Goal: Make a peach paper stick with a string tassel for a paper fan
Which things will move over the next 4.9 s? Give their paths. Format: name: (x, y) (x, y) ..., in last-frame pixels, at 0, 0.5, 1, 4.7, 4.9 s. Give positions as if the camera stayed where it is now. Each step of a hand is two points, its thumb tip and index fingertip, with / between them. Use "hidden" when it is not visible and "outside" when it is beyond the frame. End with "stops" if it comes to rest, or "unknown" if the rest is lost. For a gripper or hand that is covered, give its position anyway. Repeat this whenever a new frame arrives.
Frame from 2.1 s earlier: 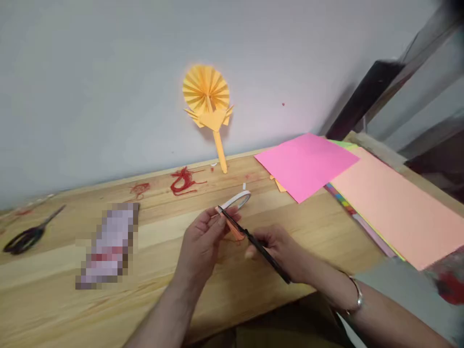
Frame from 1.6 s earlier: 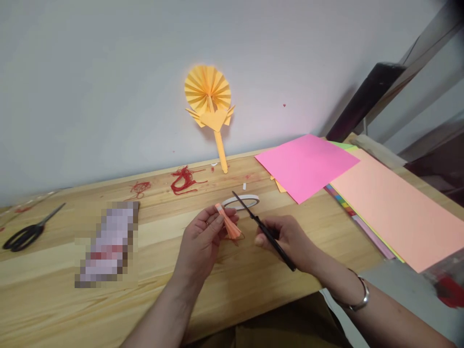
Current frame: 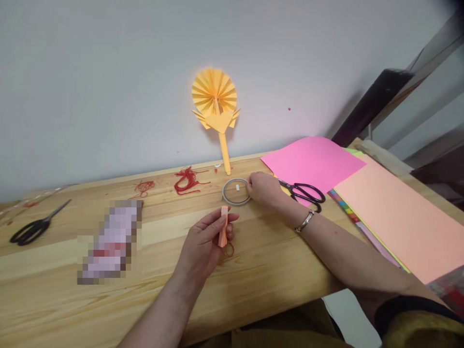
white tape roll: (236, 191) (258, 173) stops
right hand: (250, 183)/(252, 184) (271, 164)/(275, 169) (276, 172)/(279, 175) (267, 178)/(254, 186) (229, 202)/(232, 214)

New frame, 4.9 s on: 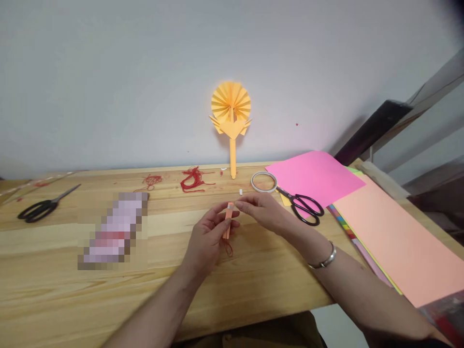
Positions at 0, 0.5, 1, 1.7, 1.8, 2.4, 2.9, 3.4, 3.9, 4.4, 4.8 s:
folded peach paper with red string: (228, 221) (232, 223) (232, 221) (232, 220) (231, 221) (230, 219) (228, 227) (228, 231) (229, 224) stops
left hand: (235, 218)/(231, 203) (238, 218)/(235, 204) (237, 218)/(233, 203) (237, 217)/(233, 202) (236, 217)/(232, 202) (232, 221)/(233, 205) (230, 211)/(233, 206) (235, 214)/(236, 212) (236, 216)/(233, 205) (237, 217)/(235, 208) (232, 214)/(236, 209)
right hand: (235, 203)/(236, 215) (232, 204)/(233, 220) (234, 206)/(235, 217) (235, 204)/(235, 219) (236, 204)/(234, 219) (236, 204)/(231, 216) (232, 209)/(232, 220) (232, 214)/(234, 224) (234, 206)/(232, 216) (236, 206)/(237, 215) (238, 205)/(239, 214)

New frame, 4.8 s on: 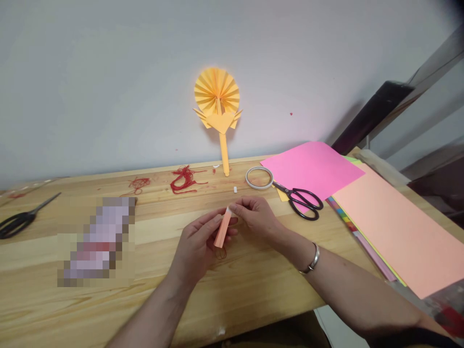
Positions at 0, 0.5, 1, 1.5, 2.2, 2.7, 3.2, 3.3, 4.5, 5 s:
right hand: (230, 206)/(232, 216) (228, 209)/(230, 217) (235, 205)/(230, 206) (234, 209)/(228, 213) (232, 212)/(228, 213) (231, 213)/(230, 216) (232, 213)/(230, 216) (232, 213)/(230, 216) (233, 215)/(234, 221) (233, 218)/(232, 222)

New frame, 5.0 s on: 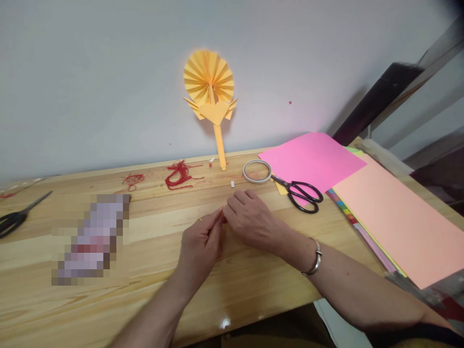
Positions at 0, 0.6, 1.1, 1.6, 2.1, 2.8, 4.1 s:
left hand: (222, 219)/(228, 207) (223, 219)/(231, 211) (226, 212)/(230, 210) (224, 211)/(224, 208) (224, 212)/(224, 212) (215, 213)/(215, 209) (215, 217)/(218, 212)
right hand: (229, 213)/(229, 217) (227, 214)/(230, 218) (236, 199)/(239, 210) (221, 204)/(227, 214) (220, 204)/(225, 214) (220, 207)/(223, 213) (221, 215)/(218, 223)

